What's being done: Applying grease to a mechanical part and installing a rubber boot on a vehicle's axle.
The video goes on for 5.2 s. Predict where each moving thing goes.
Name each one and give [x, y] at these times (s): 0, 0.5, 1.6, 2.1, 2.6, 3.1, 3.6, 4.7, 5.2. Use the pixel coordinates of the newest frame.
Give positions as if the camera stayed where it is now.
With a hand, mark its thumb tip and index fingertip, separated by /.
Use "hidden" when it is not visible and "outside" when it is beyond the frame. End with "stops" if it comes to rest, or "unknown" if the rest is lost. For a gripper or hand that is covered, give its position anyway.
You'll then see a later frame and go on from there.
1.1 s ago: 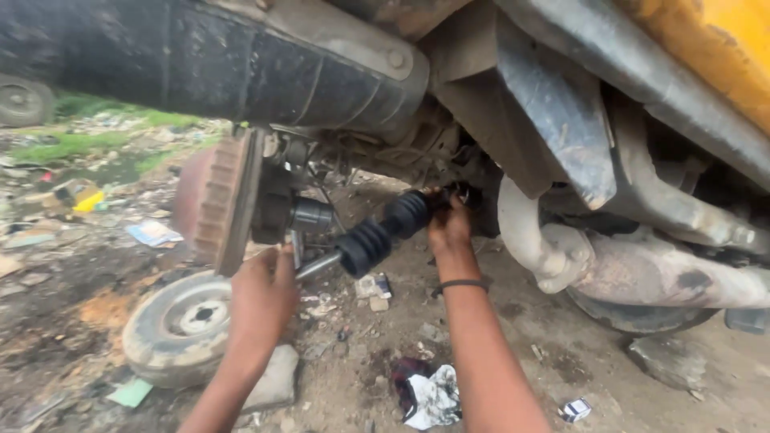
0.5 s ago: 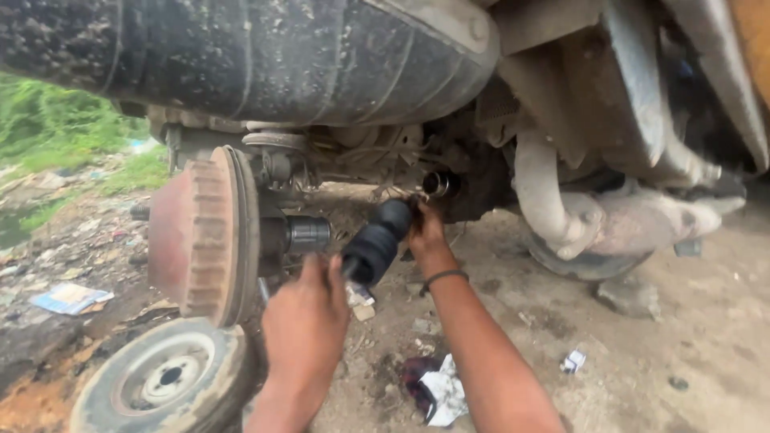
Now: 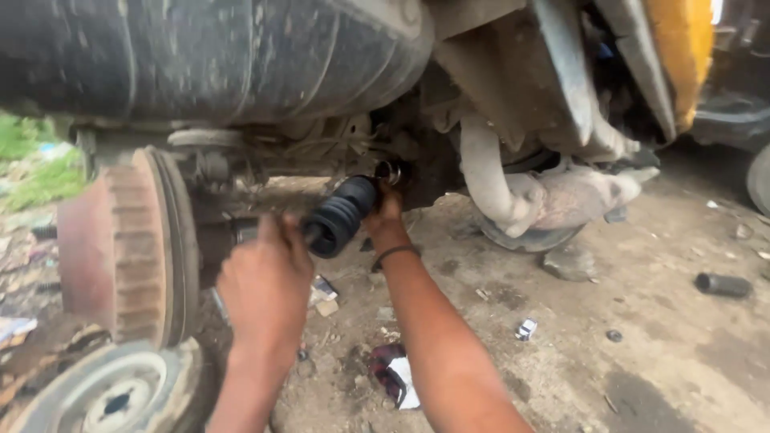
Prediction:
axle shaft with black rubber boots: [336, 220] [336, 201] [333, 183] [335, 181] [337, 183] [349, 180] [352, 176] stops
thin white string: hidden hidden hidden hidden hidden hidden [375, 226] [397, 240] [395, 235]
left hand: [295, 221]/[288, 236] [307, 178]/[295, 183] [278, 156]/[279, 161] [284, 152]/[286, 150] [286, 154]/[291, 150] [288, 144]/[289, 162] [292, 134]/[294, 154] stops
right hand: [385, 179]/[374, 170] [378, 177]/[367, 172] [391, 175]/[384, 167] [389, 186]/[383, 178] [388, 185]/[381, 176] [384, 196]/[378, 196] [409, 197]/[394, 195] [456, 188]/[444, 190] [455, 182]/[445, 181]

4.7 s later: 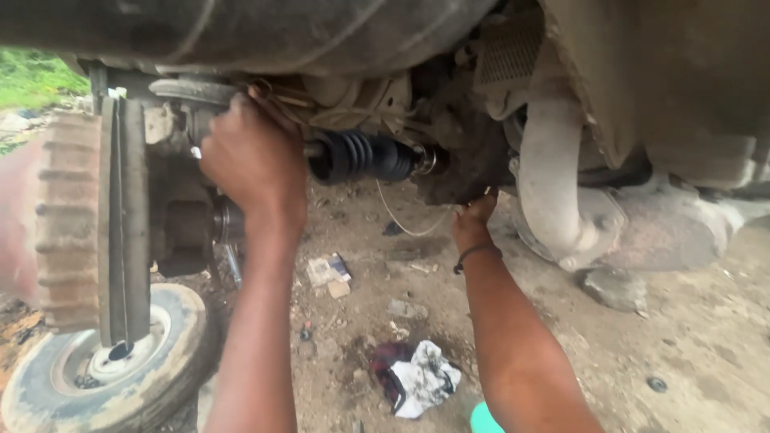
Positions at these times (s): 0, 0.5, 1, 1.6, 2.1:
axle shaft with black rubber boots: [348, 156] [348, 154] [350, 156] [383, 198] [383, 236]
thin white string: [409, 232] [408, 228] [410, 231] [424, 236] [426, 255]
left hand: [250, 83]/[265, 116] [253, 88]/[267, 120] [259, 95]/[268, 123] [336, 164]/[322, 176] [331, 217]/[323, 235]
right hand: [494, 183]/[478, 181] [495, 176]/[482, 172] [497, 173]/[482, 166] [512, 208]/[487, 210] [459, 276]/[461, 285]

